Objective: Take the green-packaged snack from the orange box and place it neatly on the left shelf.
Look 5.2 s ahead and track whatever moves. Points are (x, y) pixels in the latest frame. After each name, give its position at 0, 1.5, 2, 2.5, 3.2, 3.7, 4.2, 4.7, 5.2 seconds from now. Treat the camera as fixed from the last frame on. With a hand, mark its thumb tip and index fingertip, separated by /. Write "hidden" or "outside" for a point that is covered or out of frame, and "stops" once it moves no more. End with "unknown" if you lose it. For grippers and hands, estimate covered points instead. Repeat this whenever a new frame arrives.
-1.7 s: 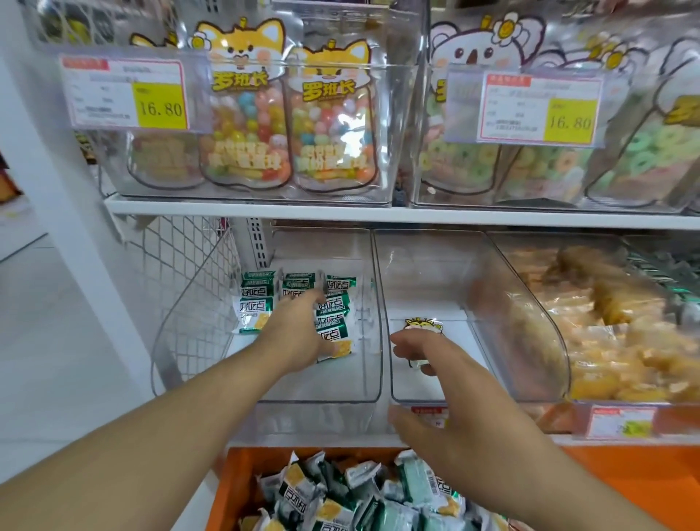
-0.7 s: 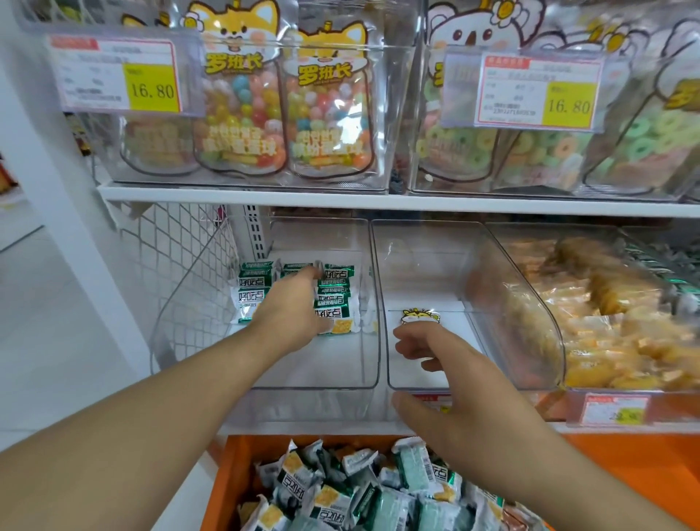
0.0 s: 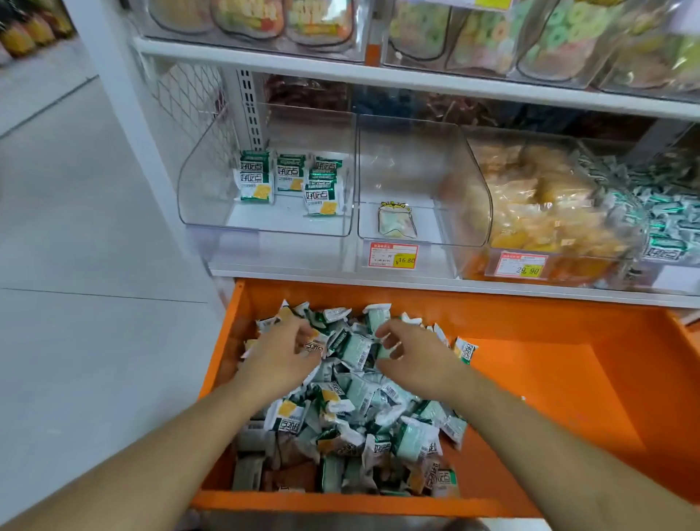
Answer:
green and white snack packet: hidden (360, 305) (351, 260) (372, 263) (339, 247) (275, 200) (268, 191) (284, 192) (284, 185)
green and white snack packet: hidden (307, 320) (307, 249) (322, 263) (311, 240) hidden hidden hidden hidden
left hand: (322, 351)/(315, 332) (316, 317)/(315, 313) (314, 273)/(328, 258) (322, 271)/(336, 268) (330, 262)/(333, 255) (287, 209)/(286, 180) (219, 229)/(221, 185) (223, 238)/(227, 202) (224, 236)/(231, 204)
right hand: (378, 360)/(376, 336) (367, 315)/(362, 273) (375, 291)/(355, 248) (374, 283)/(363, 227) (342, 262)/(358, 255) (275, 221)/(293, 194) (279, 199)/(271, 173) (290, 198)/(283, 176) (296, 184)/(285, 164)

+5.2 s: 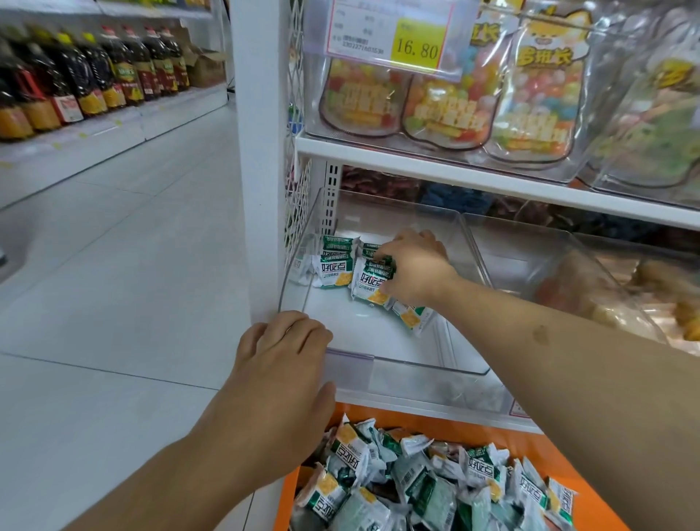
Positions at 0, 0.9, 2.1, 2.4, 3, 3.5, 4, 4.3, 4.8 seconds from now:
green and white snack packet stack: (412, 314) (412, 314) (423, 295) stops
green and white snack packet: hidden hidden hidden hidden hidden (421, 448) (433, 469) (489, 514) outside
left hand: (336, 368)/(340, 319) (373, 332)/(373, 305) (429, 299)/(414, 269) (430, 302)/(415, 265) (494, 417)/(487, 400) (414, 470)/(407, 410) (431, 480)/(434, 442) outside/(504, 484) outside/(531, 464)
right hand: (388, 282)/(374, 257) (451, 299)/(447, 255) (564, 376)/(564, 339) (560, 379)/(558, 340) (573, 490)/(567, 487) outside/(474, 473) (480, 529)/(481, 492) outside/(529, 498) outside

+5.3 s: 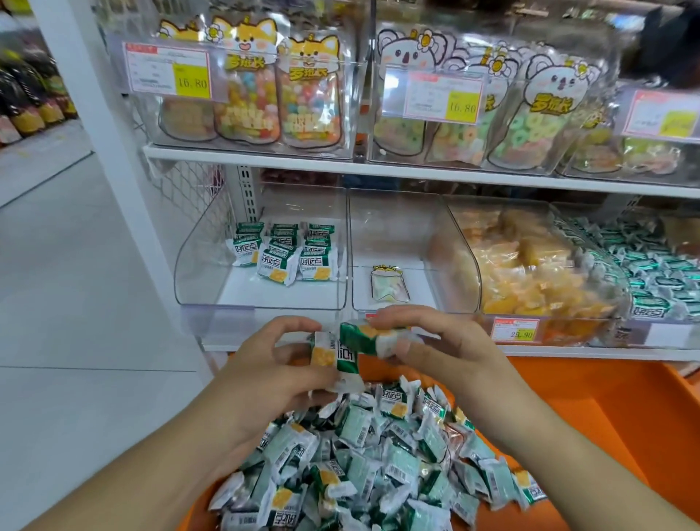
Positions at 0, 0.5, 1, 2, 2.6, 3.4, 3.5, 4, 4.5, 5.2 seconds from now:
green and white snack packet: (374, 339) (364, 348) (326, 349) (204, 257) (212, 261) (203, 262) stops
green and white snack packet: (335, 359) (330, 343) hidden hidden hidden hidden hidden hidden hidden hidden
left hand: (335, 383)/(325, 335) (338, 377)/(331, 334) (329, 373)/(325, 343) (189, 301)/(186, 251) (196, 303)/(197, 259) (199, 305)/(204, 264) stops
right hand: (395, 344)/(379, 328) (381, 355)/(385, 325) (349, 360)/(348, 329) (236, 273)/(235, 244) (242, 276)/(251, 235) (277, 264)/(268, 246) (286, 258)/(272, 239) (283, 266)/(270, 254) (286, 257)/(269, 249) (267, 266)/(264, 244)

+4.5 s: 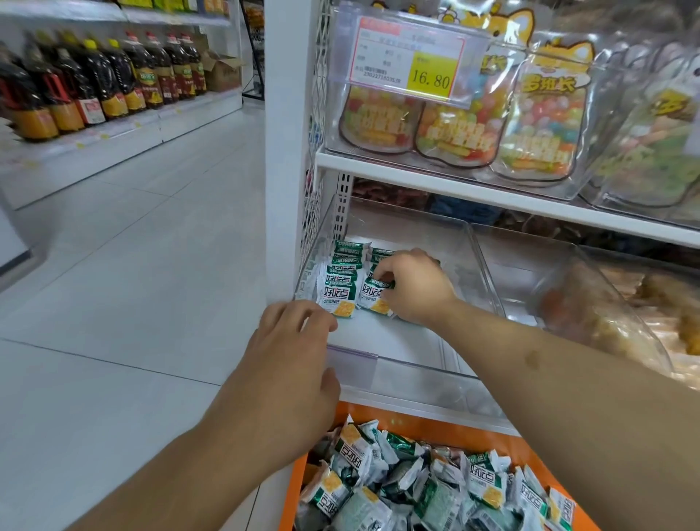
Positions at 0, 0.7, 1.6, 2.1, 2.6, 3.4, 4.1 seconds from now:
green and white snack packet: hidden hidden hidden hidden hidden (443, 512) (637, 512)
green and white snack packet: hidden hidden hidden hidden hidden (380, 519) (509, 494)
left hand: (335, 353)/(345, 304) (332, 352)/(343, 302) (335, 351)/(345, 304) (388, 404)/(400, 364) outside/(402, 497) outside/(372, 483) (524, 518)/(501, 473)
right hand: (393, 291)/(374, 279) (374, 299)/(374, 274) (333, 300)/(351, 277) (434, 372)/(440, 367) outside (444, 525)/(443, 484) (612, 525)/(616, 486)

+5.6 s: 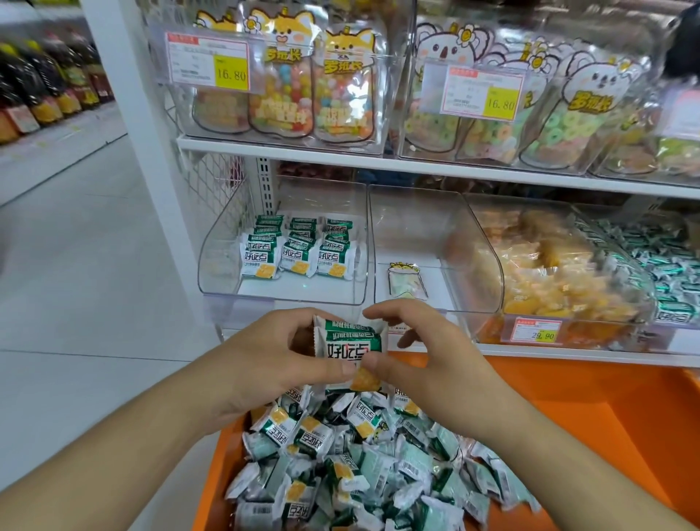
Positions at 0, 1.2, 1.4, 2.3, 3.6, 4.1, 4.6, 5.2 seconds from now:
green and white snack packet: (350, 353) (252, 276) stops
green and white snack packet: hidden hidden hidden hidden (373, 459) (401, 363) (370, 340) (358, 326)
green and white snack packet: hidden hidden hidden hidden (347, 460) (336, 379) (326, 330) (321, 317)
left hand: (352, 373)/(353, 341) (209, 296)/(206, 261) (212, 295)/(208, 263) (240, 313)/(246, 290) (349, 465)/(331, 446) (340, 399)/(328, 391) (334, 371)/(346, 347) (356, 337)/(351, 324)
right hand: (365, 356)/(365, 317) (253, 283)/(260, 258) (252, 282)/(260, 256) (278, 279)/(281, 266) (373, 469)/(383, 457) (402, 385)/(399, 357) (389, 380)/(370, 330) (379, 340)/(380, 312)

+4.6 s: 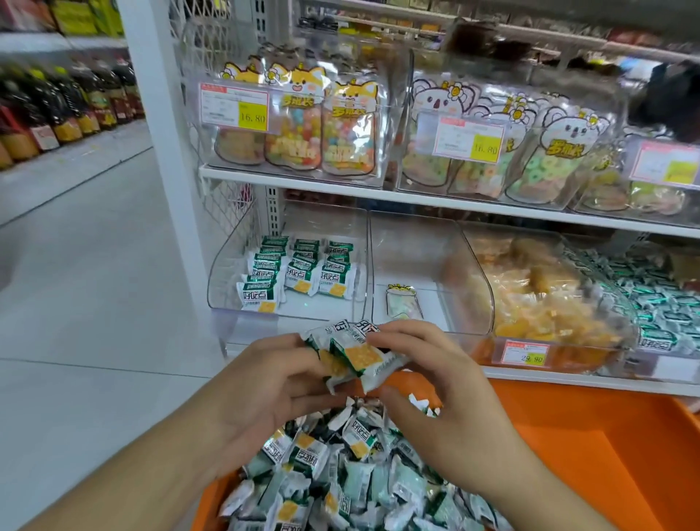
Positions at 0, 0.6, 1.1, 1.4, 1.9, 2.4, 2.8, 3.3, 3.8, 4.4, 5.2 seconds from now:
green and white snack packet: (366, 356) (355, 341) (344, 361) (326, 315) (337, 301) stops
green and white snack packet: hidden hidden hidden hidden hidden hidden hidden hidden (340, 414) (340, 412) (344, 384)
green and white snack packet: hidden hidden hidden hidden hidden hidden hidden hidden (436, 441) (423, 436) (388, 388)
left hand: (332, 382)/(343, 361) (353, 352)/(349, 340) (345, 377)/(342, 330) (329, 327)/(321, 293) (339, 306)/(332, 274) (337, 299)/(324, 266) (340, 294)/(325, 260) (358, 399)/(352, 374) (340, 428)/(332, 400) (334, 421)/(337, 399) (344, 351)/(357, 367)
right hand: (382, 392)/(366, 345) (373, 354)/(376, 329) (347, 377)/(351, 338) (363, 328)/(366, 290) (403, 324)/(403, 304) (403, 331)/(403, 311) (409, 334)/(408, 315) (418, 393)/(420, 385) (421, 455)/(437, 429) (416, 453)/(432, 421) (383, 395)/(387, 349)

